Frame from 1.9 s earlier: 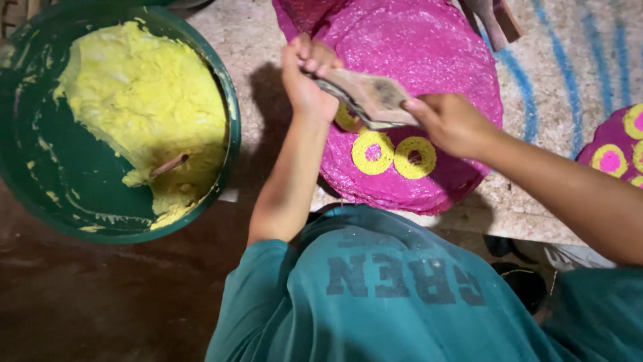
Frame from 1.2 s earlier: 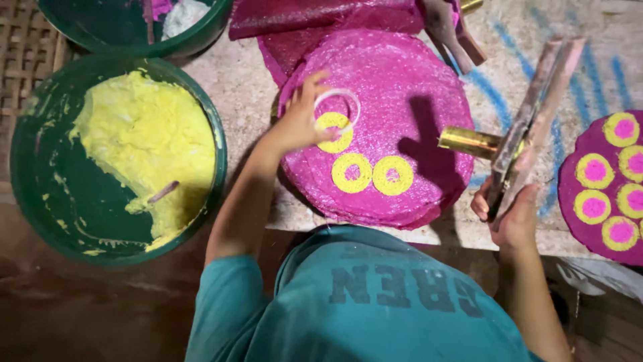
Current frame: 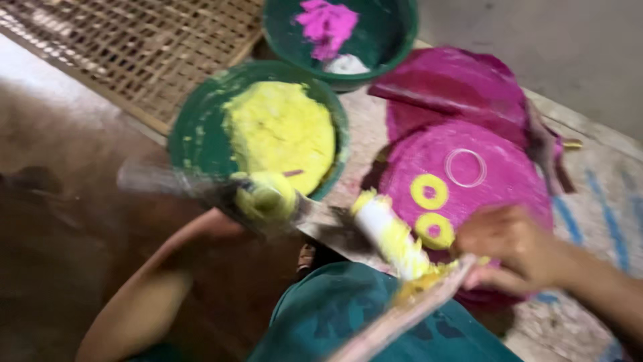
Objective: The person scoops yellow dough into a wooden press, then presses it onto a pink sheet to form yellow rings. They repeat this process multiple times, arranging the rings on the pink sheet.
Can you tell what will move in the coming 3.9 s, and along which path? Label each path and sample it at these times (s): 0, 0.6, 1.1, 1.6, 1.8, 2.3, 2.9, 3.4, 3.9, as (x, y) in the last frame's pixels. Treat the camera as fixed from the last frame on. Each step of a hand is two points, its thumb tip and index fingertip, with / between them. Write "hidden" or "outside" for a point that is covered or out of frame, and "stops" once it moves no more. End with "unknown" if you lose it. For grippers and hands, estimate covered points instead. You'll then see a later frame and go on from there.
wooden dough press with brass nozzle: (321, 226) (169, 114) (185, 122) (186, 115) (225, 127) (236, 126) (247, 109) (243, 104) (245, 95)
wooden spatula coated in yellow dough: (289, 174) (246, 154) (290, 144) (296, 180) (299, 136) (273, 115) (220, 89) (249, 91) (259, 90)
left hand: (322, 250)/(328, 234) (195, 123)/(178, 105) (209, 118)/(173, 92) (209, 111)/(173, 88) (240, 132)/(218, 93) (252, 143)/(237, 99) (262, 119)/(246, 95) (262, 120)/(252, 97) (260, 114)/(253, 96)
right hand: (467, 288)/(470, 259) (270, 168)/(260, 142) (317, 145)/(300, 136) (329, 186)/(307, 171) (336, 144)/(320, 126) (325, 126)/(304, 111) (293, 138)/(252, 97) (297, 128)/(287, 139) (307, 128)/(295, 151)

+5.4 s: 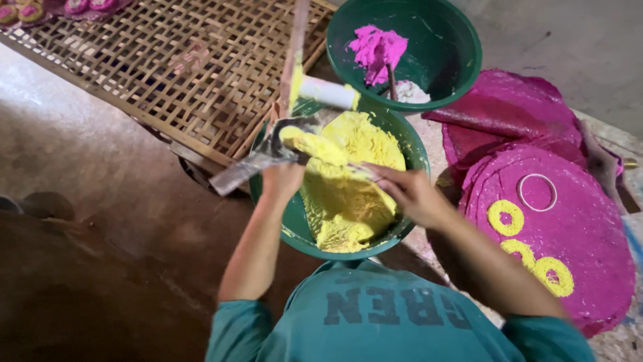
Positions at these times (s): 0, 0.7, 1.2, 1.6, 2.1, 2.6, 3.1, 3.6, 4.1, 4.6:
wooden dough press with brass nozzle: (289, 129) (311, 174) (277, 156) (279, 145) (246, 114) (490, 244) (540, 282) (588, 263) (628, 277) (606, 265)
thin white guide ring: (537, 192) (537, 192) (537, 192) (537, 192) (537, 192) (537, 192) (537, 192) (537, 192) (537, 192) (495, 217)
wooden spatula coated in yellow dough: (347, 163) (362, 178) (340, 159) (342, 178) (334, 200) (341, 199) stops
stack of round pink sheets: (548, 236) (548, 236) (548, 236) (548, 236) (548, 236) (548, 236) (548, 236) (505, 222) (533, 231) (546, 229)
left hand: (311, 143)/(306, 118) (324, 191)/(318, 153) (299, 169)/(291, 144) (305, 151)/(278, 114) (270, 137)/(254, 114) (453, 268)/(459, 241) (538, 300)/(531, 289) (461, 169)/(450, 153) (449, 228)/(460, 197) (472, 228)/(486, 202)
right hand: (378, 183)/(364, 161) (414, 187)/(402, 172) (391, 181)/(364, 153) (365, 193)/(354, 173) (364, 220)/(349, 191) (624, 240)/(623, 170) (567, 324)/(631, 268) (555, 343)/(569, 305) (579, 340)/(599, 295) (578, 336)/(572, 290)

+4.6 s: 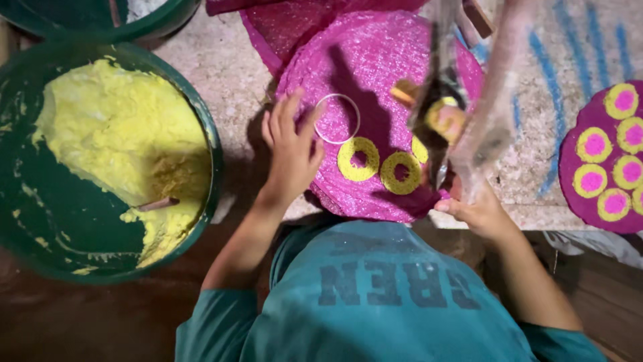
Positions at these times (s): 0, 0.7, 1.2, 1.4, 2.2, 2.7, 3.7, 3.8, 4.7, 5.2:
wooden dough press with brass nozzle: (454, 116) (378, 101) (361, 99) (359, 89) (464, 105) (534, 140) (487, 119) (459, 118) (349, 98) (332, 83)
thin white guide ring: (336, 119) (326, 129) (326, 129) (326, 129) (327, 120) (353, 75) (336, 114) (332, 121) stops
left hand: (324, 139)/(320, 105) (279, 49)/(287, 22) (255, 48)/(281, 32) (260, 11)/(281, 11) (329, 137)/(326, 67) (343, 94)/(328, 28) (327, 139)/(328, 131) (332, 135)/(323, 113) (252, 50)/(269, 58) (232, 21)/(253, 35)
right hand: (441, 208)/(436, 152) (446, 109)/(423, 145) (403, 112)/(406, 126) (403, 107)/(407, 125) (518, 142)/(467, 143) (574, 199)/(493, 160) (529, 177)/(460, 147) (508, 170)/(449, 151) (385, 105)/(399, 130) (365, 99)/(375, 115)

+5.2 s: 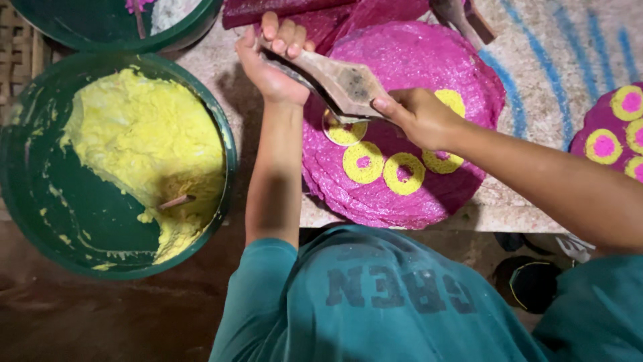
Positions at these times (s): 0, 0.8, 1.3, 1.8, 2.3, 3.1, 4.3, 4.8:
wooden dough press with brass nozzle: (344, 86) (519, 109) (565, 141) (525, 141) (393, 269) (60, 271) outside outside
thin white guide ring: (345, 125) (349, 124) (404, 116) (408, 123) (374, 111) stops
wooden spatula coated in yellow dough: (174, 202) (174, 202) (174, 202) (174, 202) (174, 202) hidden hidden (83, 186)
left hand: (249, 29)/(268, 42) (345, 151)/(350, 88) (391, 143)/(415, 83) (402, 144)/(413, 87) (398, 287)/(408, 246) (79, 267)/(96, 247) outside (9, 188)/outside
right hand: (376, 101)/(386, 117) (567, 144)/(500, 142) (604, 185)/(525, 178) (568, 182)/(502, 184) (462, 289)/(473, 236) (49, 145)/(14, 154) (107, 169)/(108, 161) (113, 172)/(121, 167)

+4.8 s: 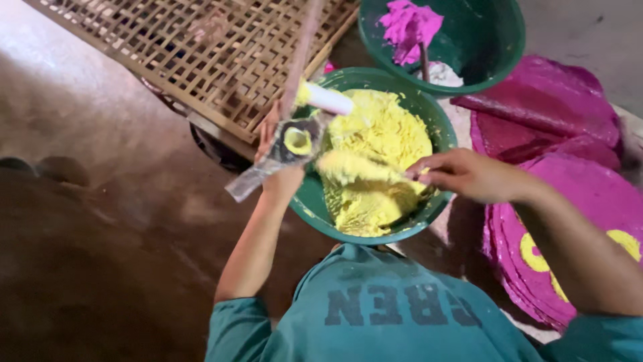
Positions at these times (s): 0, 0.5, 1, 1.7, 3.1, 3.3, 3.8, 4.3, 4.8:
wooden dough press with brass nozzle: (295, 129) (350, 161) (354, 159) (320, 136) (499, 238) (536, 287) (637, 340) outside outside
wooden spatula coated in yellow dough: (382, 172) (376, 175) (375, 180) (391, 162) (371, 202) stops
left hand: (316, 139)/(298, 111) (368, 191)/(364, 150) (363, 191)/(368, 150) (328, 159)/(325, 131) (445, 259)/(467, 235) (481, 290)/(480, 261) outside/(609, 341) outside (612, 201)/(633, 198)
right hand: (420, 179)/(406, 177) (398, 182)/(389, 163) (400, 191)/(395, 173) (444, 183)/(432, 167) (613, 229)/(614, 163) outside outside outside outside

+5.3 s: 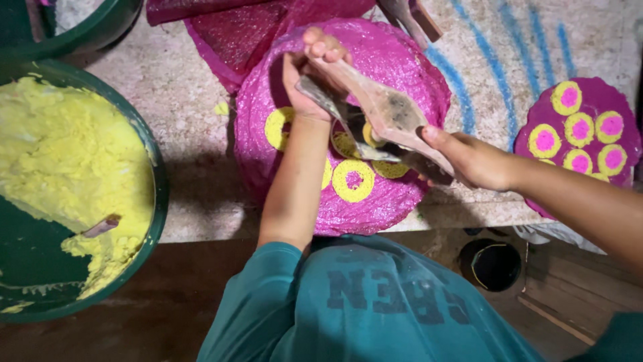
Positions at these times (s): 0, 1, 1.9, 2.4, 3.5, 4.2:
wooden dough press with brass nozzle: (382, 121) (466, 122) (535, 149) (475, 128) (447, 134) (453, 132)
stack of round pink sheets: (342, 127) (342, 127) (349, 128) (353, 131) (346, 127) (360, 129)
left hand: (290, 48)/(307, 47) (371, 88)/(378, 63) (270, 78)/(268, 53) (273, 163)/(265, 137) (282, 185)/(269, 165) (288, 182)/(250, 156)
right hand: (427, 132)/(428, 165) (518, 150)/(473, 164) (578, 209)/(482, 183) (528, 179)/(441, 167) (501, 183)/(423, 166) (511, 183)/(427, 161)

